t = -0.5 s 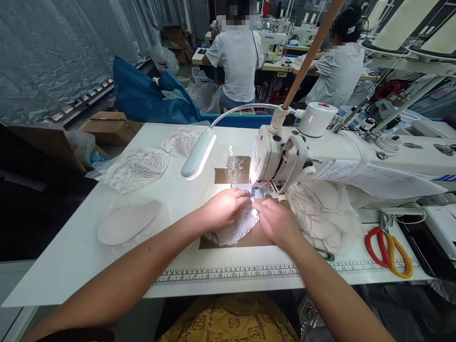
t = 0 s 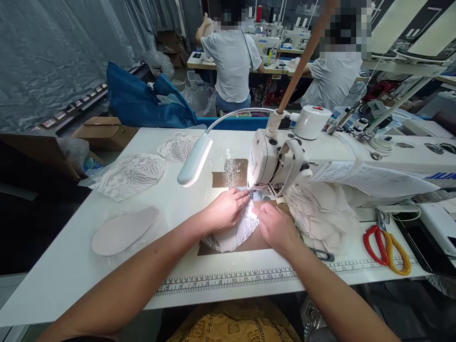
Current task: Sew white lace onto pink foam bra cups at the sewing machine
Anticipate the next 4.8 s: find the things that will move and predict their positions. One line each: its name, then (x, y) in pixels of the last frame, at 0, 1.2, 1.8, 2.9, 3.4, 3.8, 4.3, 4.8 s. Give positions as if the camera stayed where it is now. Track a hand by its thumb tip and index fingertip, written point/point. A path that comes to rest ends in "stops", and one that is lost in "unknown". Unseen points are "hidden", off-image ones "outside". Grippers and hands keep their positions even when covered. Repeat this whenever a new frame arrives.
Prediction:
pink foam bra cup with white lace: (232, 226) (226, 214) (219, 212) stops
left hand: (243, 209)/(251, 198) (240, 218)/(236, 224) (239, 215)/(234, 222) (241, 226)/(245, 227) (243, 229)/(249, 227) (242, 228)/(250, 226) (244, 217)/(250, 212) (244, 217)/(250, 208)
right hand: (263, 218)/(253, 213) (266, 216)/(257, 214) (264, 230)/(253, 225) (267, 237)/(250, 230) (265, 237)/(250, 229) (266, 232)/(249, 225) (269, 234)/(253, 228) (267, 232)/(253, 228)

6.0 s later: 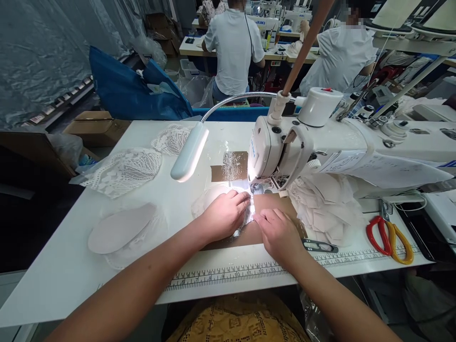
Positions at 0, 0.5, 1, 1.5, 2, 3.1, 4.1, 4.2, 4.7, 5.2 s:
pink foam bra cup with white lace: (222, 205) (222, 202) (223, 192) (223, 184) (224, 184) (233, 218) (231, 193) (231, 192) (230, 188) (230, 187)
left hand: (246, 210)/(252, 204) (241, 207)/(250, 198) (243, 206)/(251, 202) (237, 196)/(251, 191) (236, 195)/(248, 188) (246, 213)/(252, 200) (242, 202)/(252, 195) (242, 200)/(251, 192) (242, 207)/(249, 198) (241, 204)/(250, 199)
right hand: (266, 222)/(255, 220) (268, 221)/(258, 222) (265, 212)/(253, 208) (265, 207)/(250, 196) (265, 205)/(251, 197) (263, 207)/(252, 201) (261, 206)/(251, 199) (262, 206)/(250, 197) (262, 206)/(249, 200) (263, 210)/(248, 205)

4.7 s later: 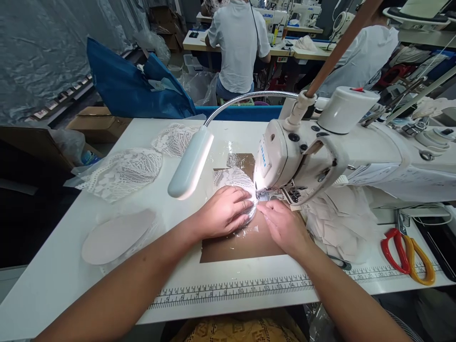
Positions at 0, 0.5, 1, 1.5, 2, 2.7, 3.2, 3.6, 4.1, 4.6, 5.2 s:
left hand: (248, 217)/(255, 206) (247, 213)/(256, 207) (252, 222)/(258, 216) (252, 218)/(257, 206) (247, 215)/(251, 218) (250, 220)/(253, 217) (249, 220)/(251, 215) (251, 223)/(250, 219) (252, 215)/(243, 219) (254, 216)/(248, 218) (252, 219)/(251, 220)
right hand: (269, 215)/(255, 208) (269, 219)/(253, 212) (273, 220)/(260, 218) (270, 213)/(258, 202) (257, 215)/(254, 213) (255, 214)/(254, 215) (258, 214)/(257, 223) (257, 237)/(252, 235) (262, 228)/(258, 229) (263, 224)/(260, 226) (271, 221)/(257, 216)

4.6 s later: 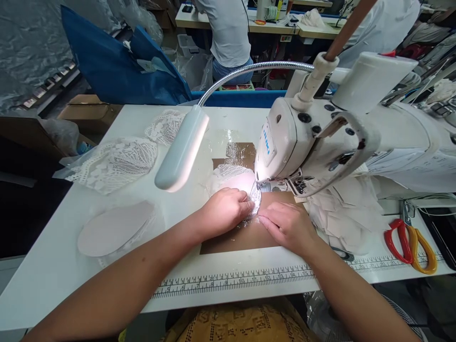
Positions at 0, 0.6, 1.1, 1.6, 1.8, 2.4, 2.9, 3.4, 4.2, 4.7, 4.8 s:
pink foam bra cup with white lace: (233, 186) (232, 186) (231, 184) (231, 182) (231, 181) (230, 180) (228, 173) (213, 171) stops
pink foam bra cup with white lace: (117, 230) (117, 230) (117, 230) (117, 230) (117, 230) (117, 230) (117, 230) (117, 230) (242, 235) (245, 232) (244, 267)
left hand: (255, 208)/(249, 210) (253, 211)/(252, 211) (254, 207)/(256, 206) (255, 201)/(255, 196) (255, 200)/(253, 197) (252, 193)/(252, 186) (242, 183)/(243, 173) (217, 191)/(208, 167) (243, 217)/(252, 202) (252, 220)/(253, 204) (257, 246)/(263, 222)
right hand: (264, 216)/(260, 218) (272, 213)/(258, 207) (271, 208)/(258, 201) (271, 208)/(257, 199) (272, 210)/(259, 203) (272, 205)/(259, 196) (270, 205)/(258, 198) (268, 209)/(259, 201) (263, 231)/(261, 233) (265, 220)/(267, 230) (270, 217)/(275, 231)

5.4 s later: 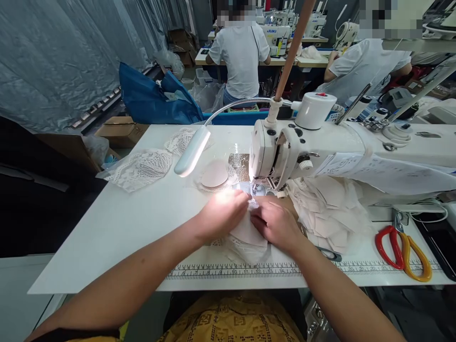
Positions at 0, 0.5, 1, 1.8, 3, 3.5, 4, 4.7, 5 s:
pink foam bra cup with white lace: (246, 234) (238, 234) (234, 226) (231, 221) (230, 215) (230, 213) stops
left hand: (246, 203)/(247, 203) (250, 212)/(254, 198) (245, 209)/(252, 195) (247, 215)/(252, 206) (243, 208)/(251, 201) (248, 212)/(255, 204) stops
right hand: (254, 217)/(255, 221) (256, 209)/(254, 203) (257, 207)/(254, 202) (265, 209)/(254, 209) (263, 207)/(253, 200) (267, 203)/(260, 197) (263, 207)/(253, 198) (262, 207)/(253, 198) (263, 209)/(253, 202)

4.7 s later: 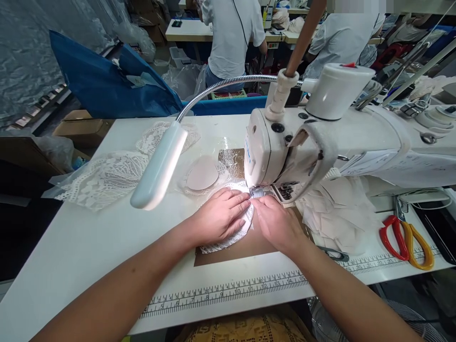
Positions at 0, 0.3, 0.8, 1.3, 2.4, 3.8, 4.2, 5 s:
pink foam bra cup with white lace: (227, 220) (228, 218) (227, 215) (227, 213) (231, 215) (228, 198) (228, 197) (227, 192)
left hand: (244, 221)/(253, 205) (245, 217)/(251, 207) (243, 214)/(246, 212) (242, 214)/(252, 208) (245, 215)/(253, 204) (241, 207)/(233, 216) (240, 221)/(249, 207) (238, 225)/(247, 214)
right hand: (262, 211)/(251, 200) (264, 213)/(251, 206) (263, 216)/(251, 212) (264, 213)/(250, 204) (266, 207)/(251, 199) (268, 212)/(252, 203) (268, 217)/(250, 210) (266, 220)/(248, 218)

